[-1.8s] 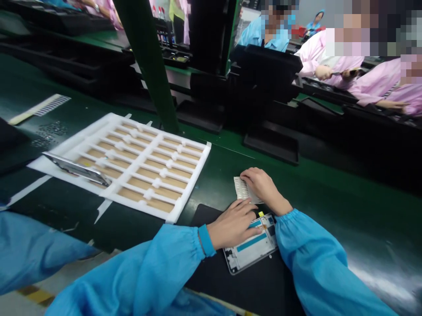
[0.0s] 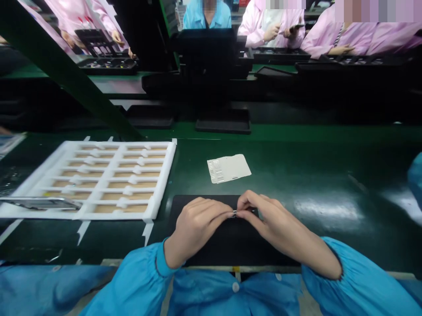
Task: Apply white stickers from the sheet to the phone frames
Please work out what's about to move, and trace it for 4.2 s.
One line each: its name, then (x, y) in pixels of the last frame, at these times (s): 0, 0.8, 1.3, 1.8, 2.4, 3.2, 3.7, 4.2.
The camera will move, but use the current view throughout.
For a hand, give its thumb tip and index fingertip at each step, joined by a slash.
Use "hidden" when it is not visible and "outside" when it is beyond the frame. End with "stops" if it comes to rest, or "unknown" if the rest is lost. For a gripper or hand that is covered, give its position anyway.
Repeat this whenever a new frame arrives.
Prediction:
phone frame with blue strips and yellow tab: (233, 214) (236, 214) (231, 211) (212, 198) (212, 200) (211, 201) (208, 200) (218, 213)
left hand: (230, 212)/(232, 214) (229, 214)/(233, 213) (225, 221)/(234, 216) (216, 184)/(221, 184) (214, 186)/(218, 185) (213, 186)/(218, 188) (213, 187)/(218, 187) (213, 218)/(222, 210)
right hand: (241, 211)/(241, 214) (250, 215)/(244, 215) (251, 218)/(237, 215) (211, 160)/(209, 163) (212, 160)/(212, 164) (214, 163)/(212, 166) (222, 154)/(225, 155) (231, 207)/(223, 204)

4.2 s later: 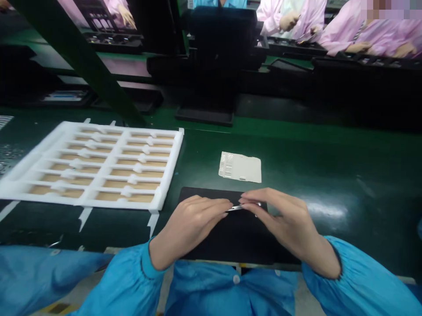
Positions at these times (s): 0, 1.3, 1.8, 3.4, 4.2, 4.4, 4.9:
phone frame with blue strips and yellow tab: (232, 209) (224, 213) (227, 212) (34, 194) (75, 184) hidden hidden
left hand: (225, 213)/(235, 206) (224, 215)/(228, 210) (225, 214)/(230, 210) (36, 184)/(25, 185) (232, 172)/(236, 173) (230, 168)/(231, 167) (228, 168)/(227, 168)
right hand: (248, 204)/(240, 200) (238, 218)/(230, 203) (244, 222)/(232, 212) (278, 194)/(276, 191) (273, 191)/(268, 190) (271, 190)/(265, 189) (268, 188)/(264, 188)

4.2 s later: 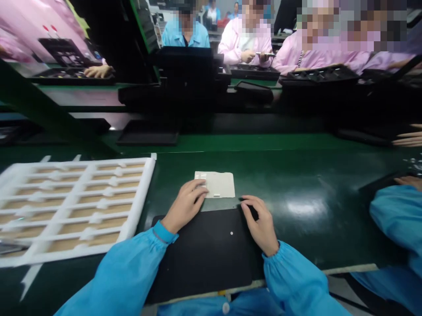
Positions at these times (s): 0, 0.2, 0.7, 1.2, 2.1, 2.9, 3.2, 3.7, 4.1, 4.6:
left hand: (204, 194)/(209, 193) (202, 190)/(204, 188) stops

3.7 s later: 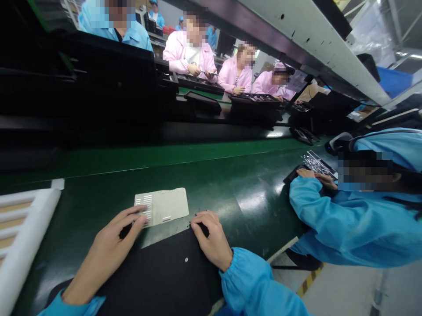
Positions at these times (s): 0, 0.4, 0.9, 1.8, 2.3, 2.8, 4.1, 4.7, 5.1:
phone frame with blue strips and yellow tab: hidden (304, 181) (304, 181) (263, 192) (266, 193) (136, 249) outside outside outside
shallow black plastic tray: hidden (302, 182) (302, 182) (256, 196) (121, 165) stops
left hand: (145, 221)/(148, 216) (145, 221)/(148, 217) (144, 220)/(148, 217) (145, 220)/(149, 217) (143, 223)/(146, 221) (157, 239)/(163, 224) (163, 257)/(162, 254) stops
right hand: (194, 224)/(190, 227) (195, 224)/(190, 227) (195, 225)/(190, 227) (263, 196)/(273, 189) (263, 196)/(276, 192) (167, 252)/(187, 212) (166, 209)/(165, 213) (168, 222)/(167, 224) (167, 221)/(166, 225)

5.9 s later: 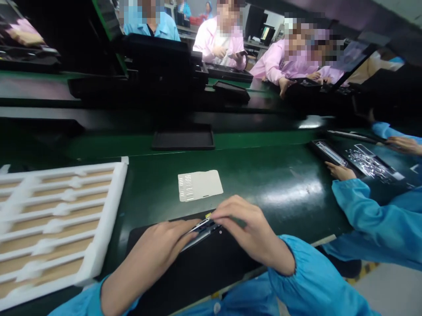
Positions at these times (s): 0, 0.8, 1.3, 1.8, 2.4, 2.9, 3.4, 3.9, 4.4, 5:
phone frame with blue strips and yellow tab: (196, 232) (208, 236) (209, 237) (212, 242) (216, 247) (212, 243) (184, 238) stops
left hand: (197, 233)/(205, 222) (202, 242)/(209, 238) (204, 236)/(207, 233) (209, 243)/(211, 242) (216, 247)/(214, 247) (202, 261)/(215, 246) (191, 218)/(196, 214) stops
right hand: (217, 220)/(209, 220) (217, 236)/(217, 236) (228, 231)/(227, 236) (231, 239)/(233, 250) (234, 246)/(223, 249) (233, 245)/(218, 243) (185, 177)/(184, 180) (182, 179)/(180, 182) stops

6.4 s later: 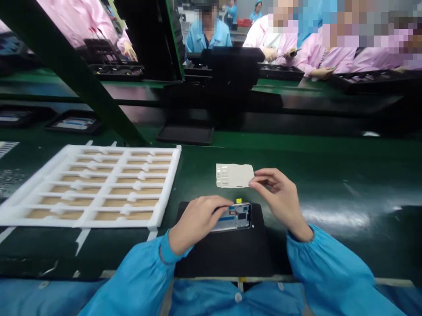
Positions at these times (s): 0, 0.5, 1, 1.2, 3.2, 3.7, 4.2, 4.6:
phone frame with blue strips and yellow tab: (224, 218) (230, 234) (223, 232) (221, 232) (33, 206) (51, 203) (57, 201) (62, 204)
left hand: (227, 207)/(234, 205) (231, 235)/(234, 227) (228, 231)/(233, 226) (227, 232)/(233, 228) (32, 201)/(27, 202) (34, 201)/(43, 197) (38, 201)/(50, 191) (139, 221)/(144, 210)
right hand: (250, 184)/(255, 175) (250, 234)/(237, 221) (247, 226)/(238, 226) (247, 228)/(241, 235) unknown

